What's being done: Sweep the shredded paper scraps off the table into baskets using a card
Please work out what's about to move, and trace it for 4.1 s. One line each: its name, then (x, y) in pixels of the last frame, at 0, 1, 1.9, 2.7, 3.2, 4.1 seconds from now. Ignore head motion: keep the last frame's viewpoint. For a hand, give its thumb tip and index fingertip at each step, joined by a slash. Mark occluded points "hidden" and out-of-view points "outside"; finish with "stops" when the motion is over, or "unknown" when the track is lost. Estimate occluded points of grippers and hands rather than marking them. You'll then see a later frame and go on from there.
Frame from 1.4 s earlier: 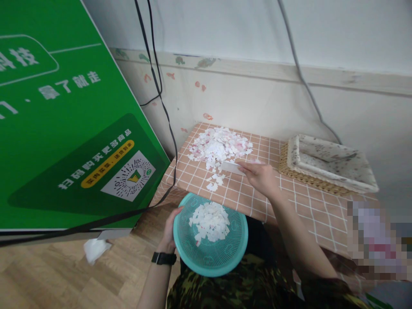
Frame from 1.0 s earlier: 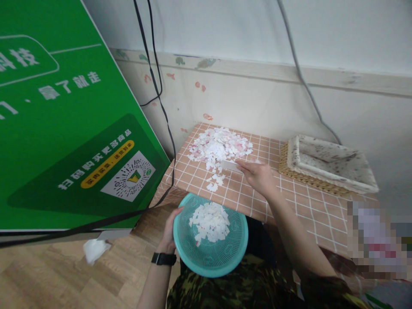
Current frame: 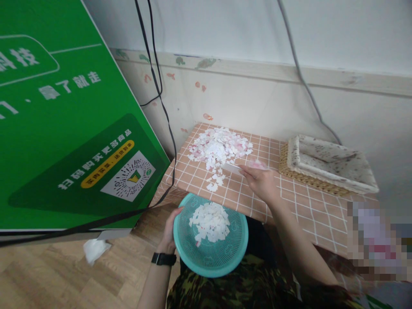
white card: (234, 167) (225, 170) (232, 188) (223, 209) (228, 187) (227, 198)
small clump of white paper scraps: (216, 181) (216, 181) (213, 187) (211, 186) (212, 187) (208, 196)
right hand: (243, 171)/(239, 166) (236, 172)/(231, 166) (246, 193)/(239, 188) (239, 214)/(229, 208) (241, 190)/(233, 186) (240, 203)/(231, 198)

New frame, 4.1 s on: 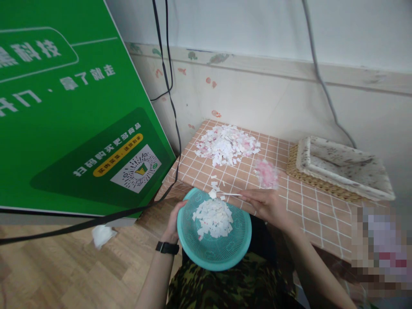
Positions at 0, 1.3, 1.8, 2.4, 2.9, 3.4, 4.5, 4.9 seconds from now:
white card: (233, 195) (226, 179) (218, 190) (233, 175) (233, 168) (231, 165) (225, 160) (224, 162)
right hand: (246, 201)/(237, 195) (238, 186)/(229, 179) (233, 198)/(223, 190) (243, 183)/(236, 176) (243, 172)/(238, 167) (240, 168)/(236, 163) (233, 163)/(226, 158) (233, 163)/(227, 159)

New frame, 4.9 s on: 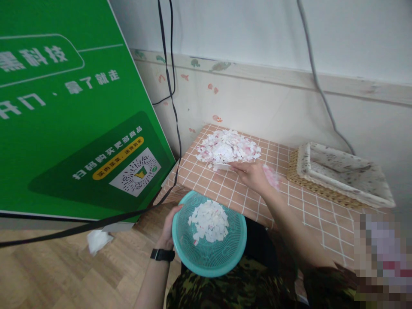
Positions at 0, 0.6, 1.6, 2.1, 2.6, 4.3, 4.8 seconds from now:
teal plastic colander basket: (209, 234) (209, 235) (209, 235) (207, 235) hidden (218, 244) (214, 240)
white card: (226, 167) (227, 175) (206, 188) (224, 188) (273, 183) (261, 165) (259, 182)
right hand: (235, 168)/(228, 164) (238, 176)/(232, 171) (219, 197)/(209, 188) (226, 202)/(219, 193) (276, 189)/(277, 181) (269, 162)/(265, 156) (271, 178)/(271, 168)

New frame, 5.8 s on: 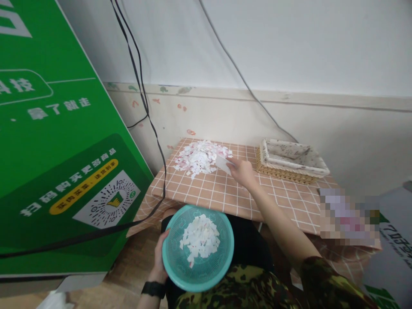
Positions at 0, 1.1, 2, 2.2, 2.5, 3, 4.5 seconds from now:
white card: (224, 164) (227, 178) (226, 175) (224, 179) (215, 180) (210, 192) (209, 167)
right hand: (229, 164)/(226, 159) (228, 169)/(224, 165) (229, 169)/(224, 165) (228, 173)/(223, 169) (222, 181)/(216, 175) (222, 198)/(211, 189) (214, 165)/(210, 161)

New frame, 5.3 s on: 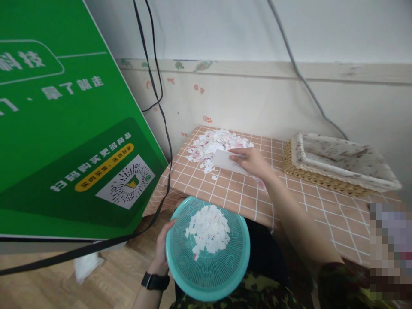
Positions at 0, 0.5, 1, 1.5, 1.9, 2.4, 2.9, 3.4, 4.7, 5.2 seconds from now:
teal plastic colander basket: (208, 248) (208, 250) (207, 250) (207, 251) (204, 249) (202, 245) (201, 244) (200, 243) (200, 241) (196, 240)
white card: (229, 161) (229, 163) (231, 162) (233, 163) (226, 167) (224, 166) (219, 165) (216, 164) (220, 177) (214, 178)
left hand: (177, 221)/(182, 222) (176, 221)/(181, 223) (176, 222)/(181, 222) (177, 221)/(181, 222) (174, 221)/(178, 222) (172, 219)/(177, 219) (171, 219)/(176, 218) (171, 218)/(174, 218) (170, 216)/(177, 213) (166, 215)/(168, 216)
right hand: (234, 156)/(228, 152) (232, 156)/(228, 151) (235, 155)/(230, 149) (236, 156)/(231, 151) (230, 159)/(225, 155) (227, 159)/(223, 152) (223, 159)/(220, 153) (220, 158)/(216, 153) (225, 170)/(222, 164) (219, 170)/(215, 163)

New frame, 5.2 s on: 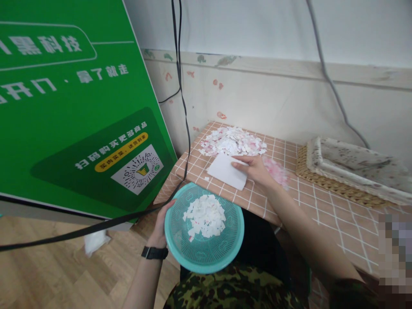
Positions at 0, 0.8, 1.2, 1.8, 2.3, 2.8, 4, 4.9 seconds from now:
teal plastic colander basket: (205, 228) (210, 230) (214, 231) stops
white card: (227, 172) (243, 158) (239, 152) (236, 153) (242, 151) stops
left hand: (178, 202)/(180, 203) (183, 206)/(187, 206) (188, 211)/(192, 211) stops
right hand: (233, 165)/(230, 158) (248, 151)/(246, 145) (241, 147)/(234, 142) (236, 147)/(228, 144) (243, 144)/(235, 141) (241, 146)/(233, 143) (243, 148)/(234, 145) (244, 146)/(237, 143)

